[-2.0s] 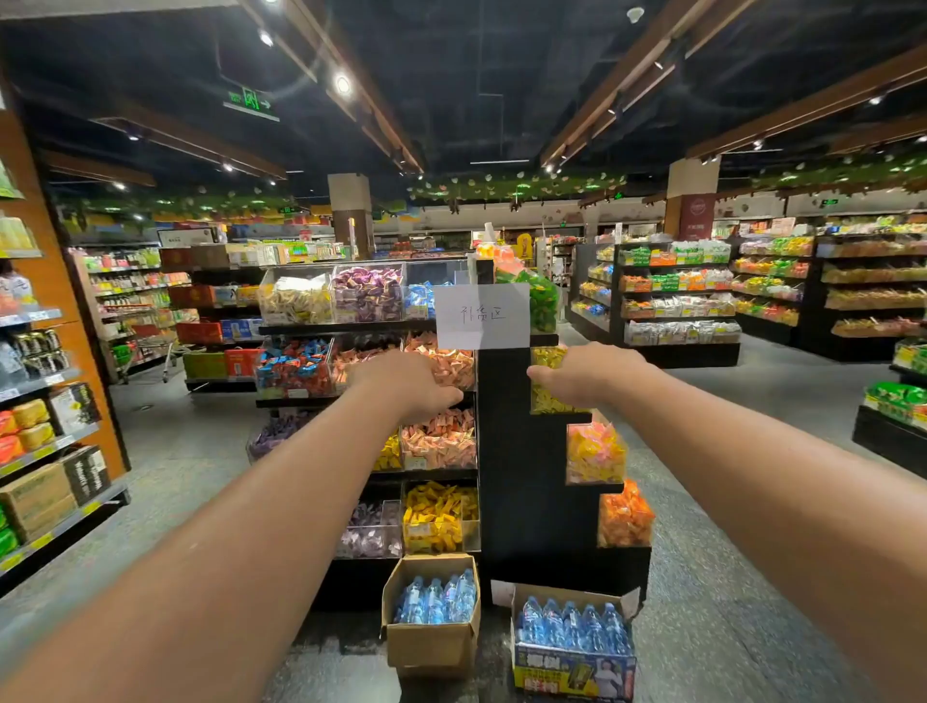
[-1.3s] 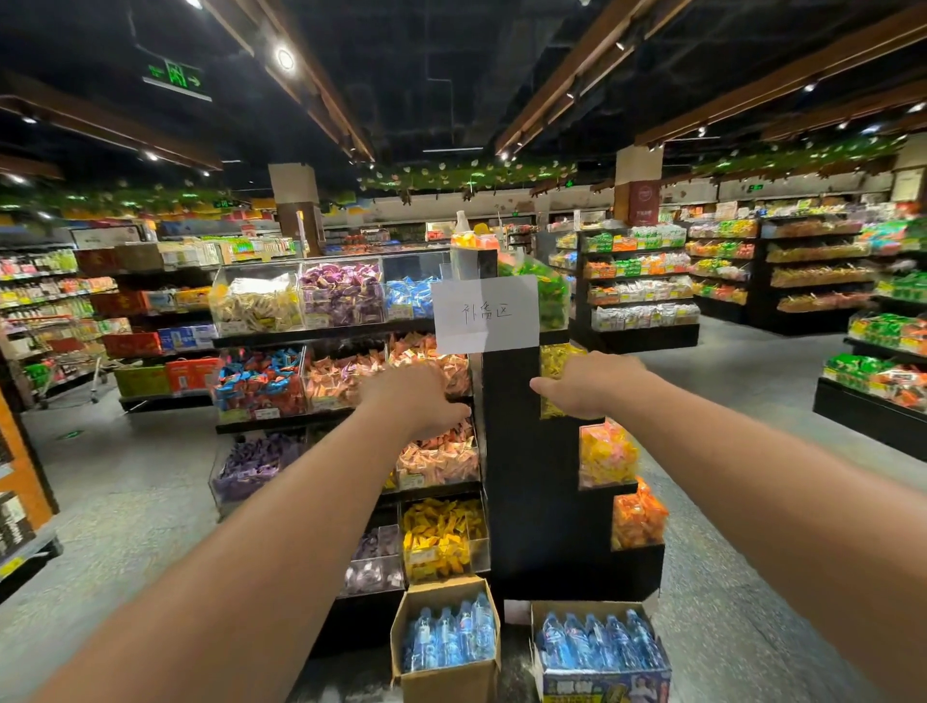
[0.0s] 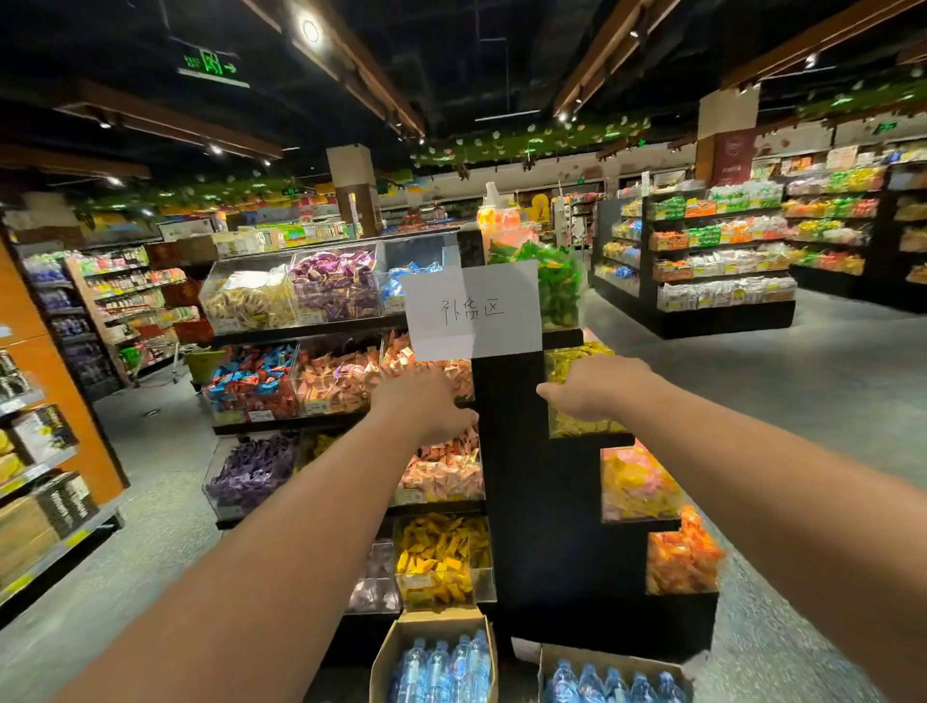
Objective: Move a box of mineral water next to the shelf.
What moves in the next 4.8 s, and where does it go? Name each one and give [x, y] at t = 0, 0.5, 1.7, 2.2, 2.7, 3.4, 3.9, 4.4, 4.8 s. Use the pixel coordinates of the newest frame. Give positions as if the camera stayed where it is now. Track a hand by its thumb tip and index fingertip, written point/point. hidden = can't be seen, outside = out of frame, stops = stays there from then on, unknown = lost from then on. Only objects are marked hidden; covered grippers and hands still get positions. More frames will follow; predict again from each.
left hand: [476, 411]/[441, 395] [464, 382]/[443, 376] [466, 376]/[448, 375] [454, 387]/[439, 388] [419, 395]/[412, 395] [417, 507]/[411, 510] [421, 567]/[412, 572] [392, 635]/[380, 630] [386, 666]/[372, 674]
right hand: [540, 379]/[578, 383] [522, 360]/[555, 360] [509, 363]/[538, 366] [489, 376]/[513, 374] [447, 387]/[473, 389] [443, 501]/[464, 509] [455, 560]/[469, 571] [471, 634]/[485, 634] [493, 668]/[508, 676]

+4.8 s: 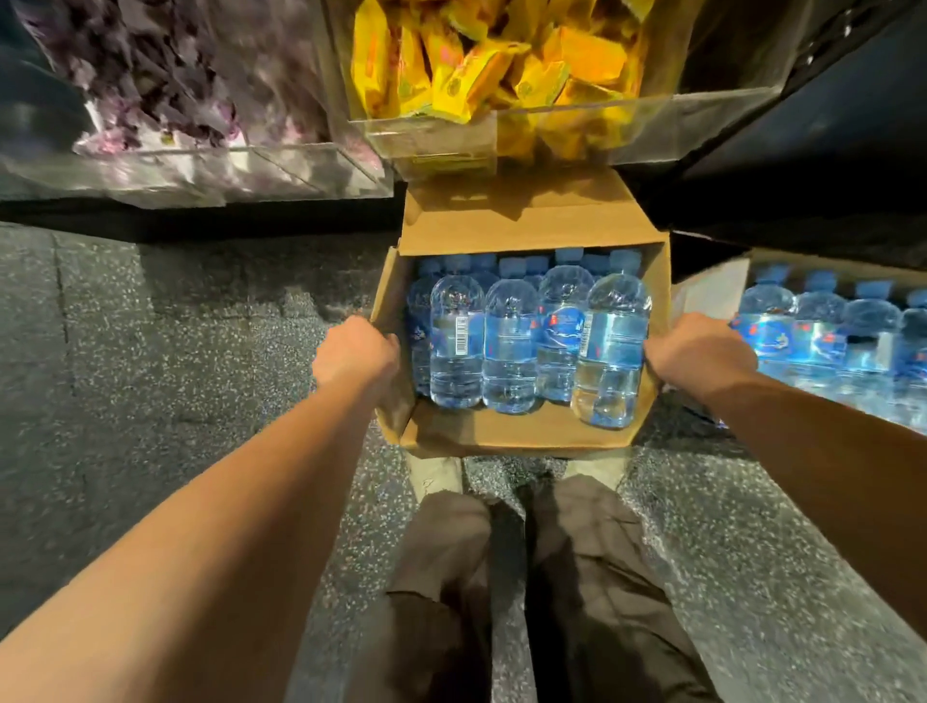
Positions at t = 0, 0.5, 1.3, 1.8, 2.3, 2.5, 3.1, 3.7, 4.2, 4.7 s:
plain brown cardboard box of water bottles: [521, 330] [524, 324] [509, 381] [542, 493] [620, 701] outside outside outside outside outside
left hand: [391, 332]/[362, 341] [380, 329]/[366, 346] [362, 326]/[349, 330] [398, 346]/[382, 344] [523, 488]/[503, 450] [565, 616]/[539, 576] outside outside outside outside
right hand: [653, 335]/[681, 340] [659, 328]/[673, 353] [660, 446]/[666, 460] [679, 630]/[668, 656] outside outside outside outside outside outside

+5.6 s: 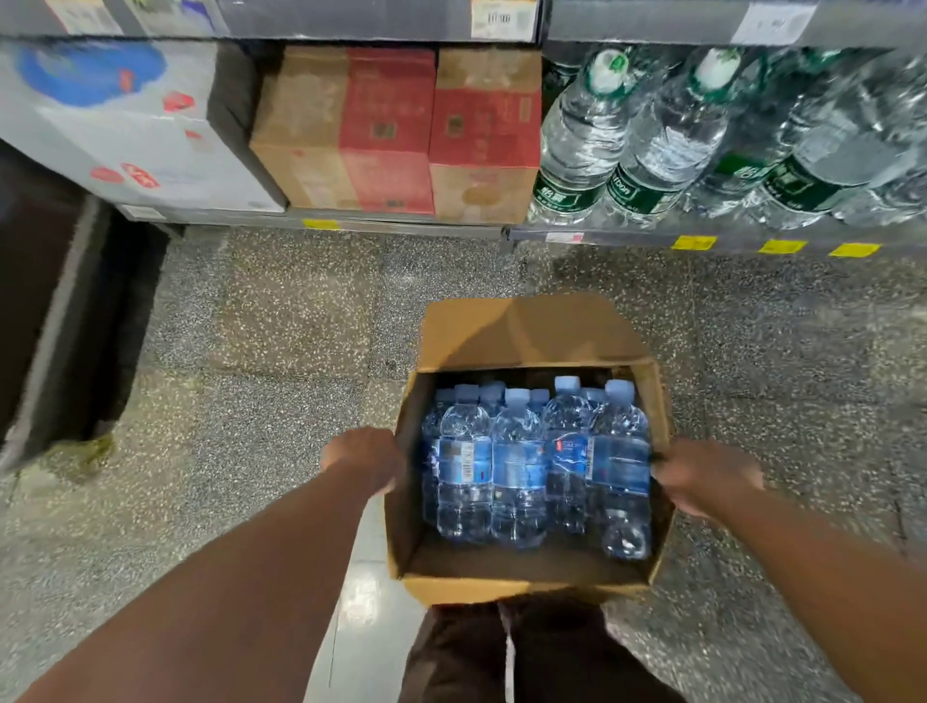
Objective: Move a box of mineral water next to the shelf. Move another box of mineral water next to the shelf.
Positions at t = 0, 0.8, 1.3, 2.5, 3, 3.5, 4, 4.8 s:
plain brown cardboard box of water bottles: [529, 458] [546, 320] [539, 298] [562, 251] [562, 251] [562, 251] hidden hidden
left hand: [383, 462]/[375, 456] [440, 320]/[429, 321] [445, 289]/[433, 287] outside unknown
right hand: [654, 465]/[664, 478] [647, 323]/[653, 337] [626, 304]/[633, 317] outside unknown

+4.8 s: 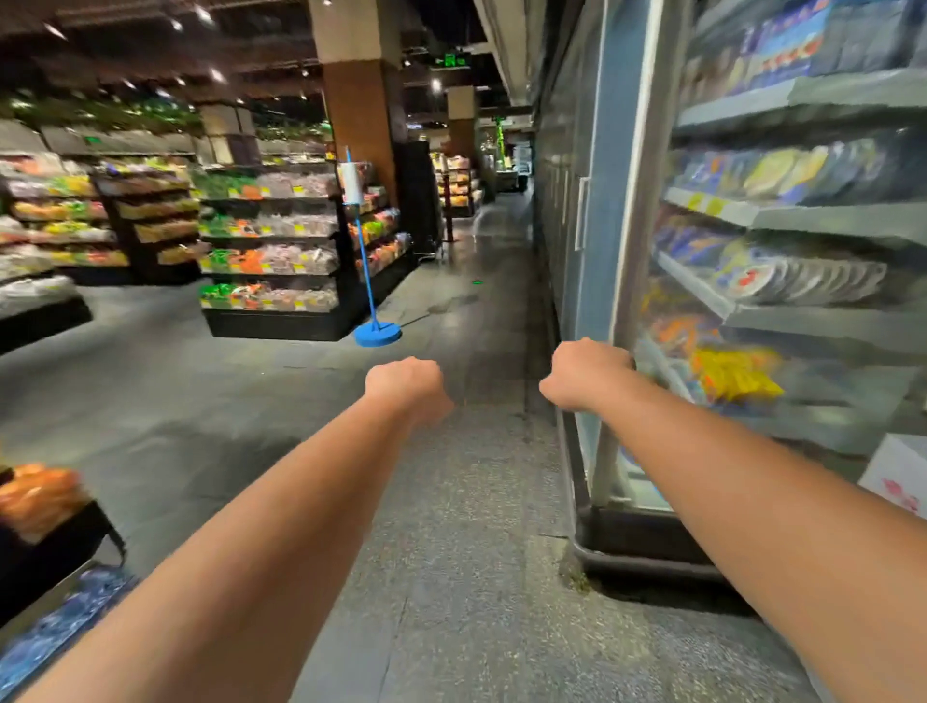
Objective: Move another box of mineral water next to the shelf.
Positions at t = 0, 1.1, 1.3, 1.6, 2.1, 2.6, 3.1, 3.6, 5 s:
left hand: [435, 394]/[430, 391] outside outside outside outside outside outside outside outside
right hand: [561, 379]/[563, 374] [59, 417]/[74, 416] [41, 416]/[52, 415] [5, 433]/[19, 430] outside outside outside/[7, 512] [66, 558]/[79, 556] [107, 566]/[132, 567]

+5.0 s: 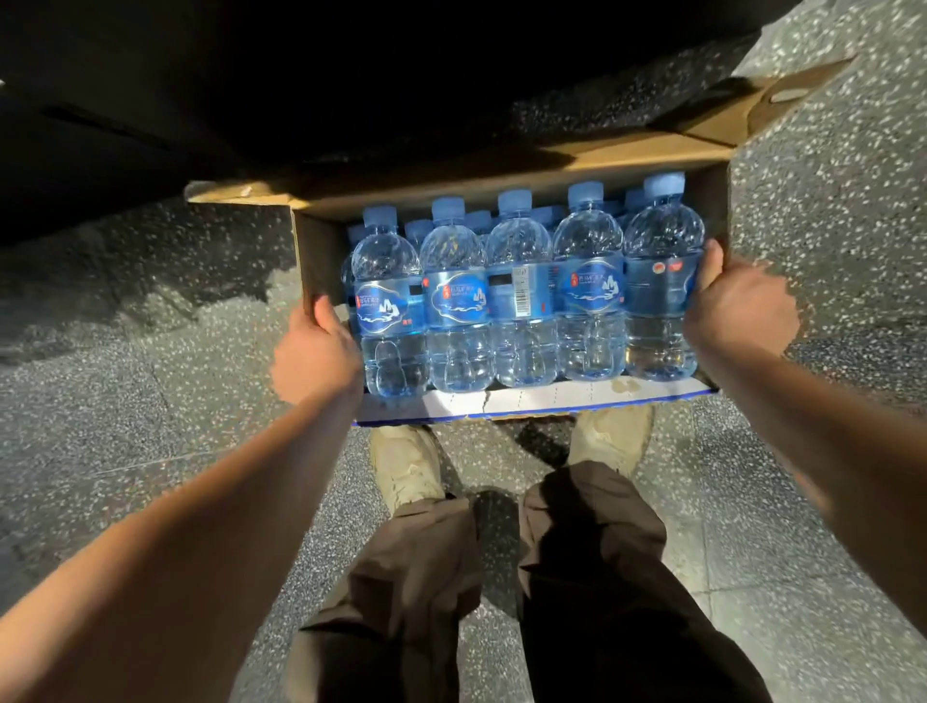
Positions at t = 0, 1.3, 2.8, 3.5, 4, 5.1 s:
blue printed cardboard box of water bottles: [521, 290] [518, 287] [585, 468] outside outside outside
left hand: [319, 290]/[303, 317] [317, 292]/[294, 326] [253, 249]/[213, 282] outside outside outside
right hand: [718, 236]/[731, 280] [710, 235]/[744, 279] outside outside outside outside

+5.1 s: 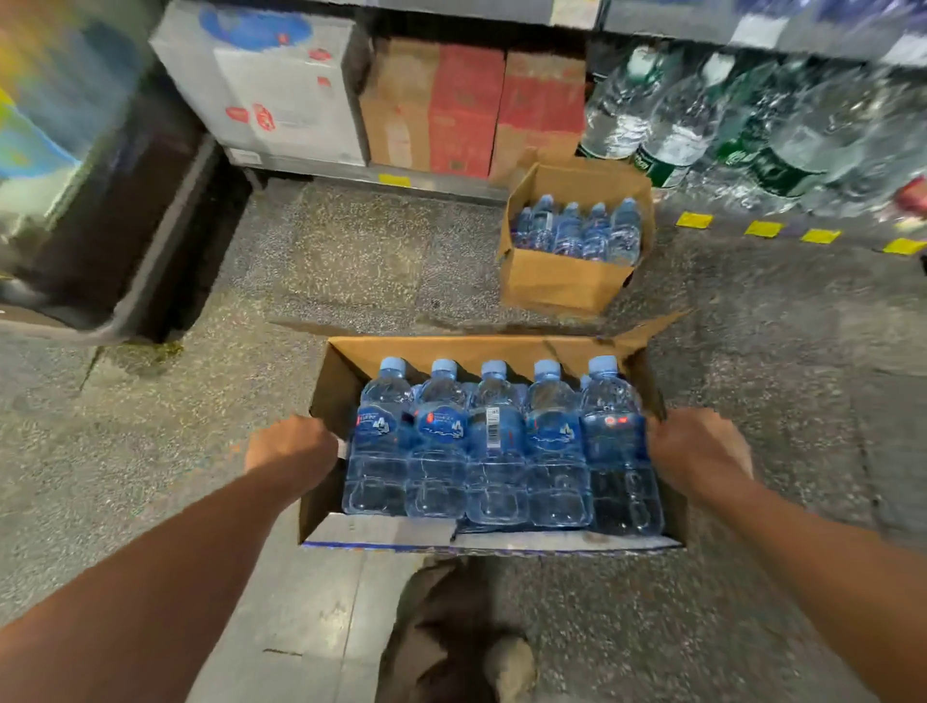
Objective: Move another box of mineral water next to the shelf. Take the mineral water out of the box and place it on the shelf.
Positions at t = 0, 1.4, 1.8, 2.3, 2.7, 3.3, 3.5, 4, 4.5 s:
blue printed cardboard box of water bottles: [492, 446] [807, 291] [771, 328] [764, 337] [761, 333] [759, 320] stops
right hand: [652, 406]/[667, 429] outside [852, 315]/[866, 331] [842, 335]/[856, 357] [839, 331]/[844, 352] [834, 309]/[839, 330] [836, 313]/[838, 333] [794, 331]/[798, 333] [778, 329]/[790, 329]

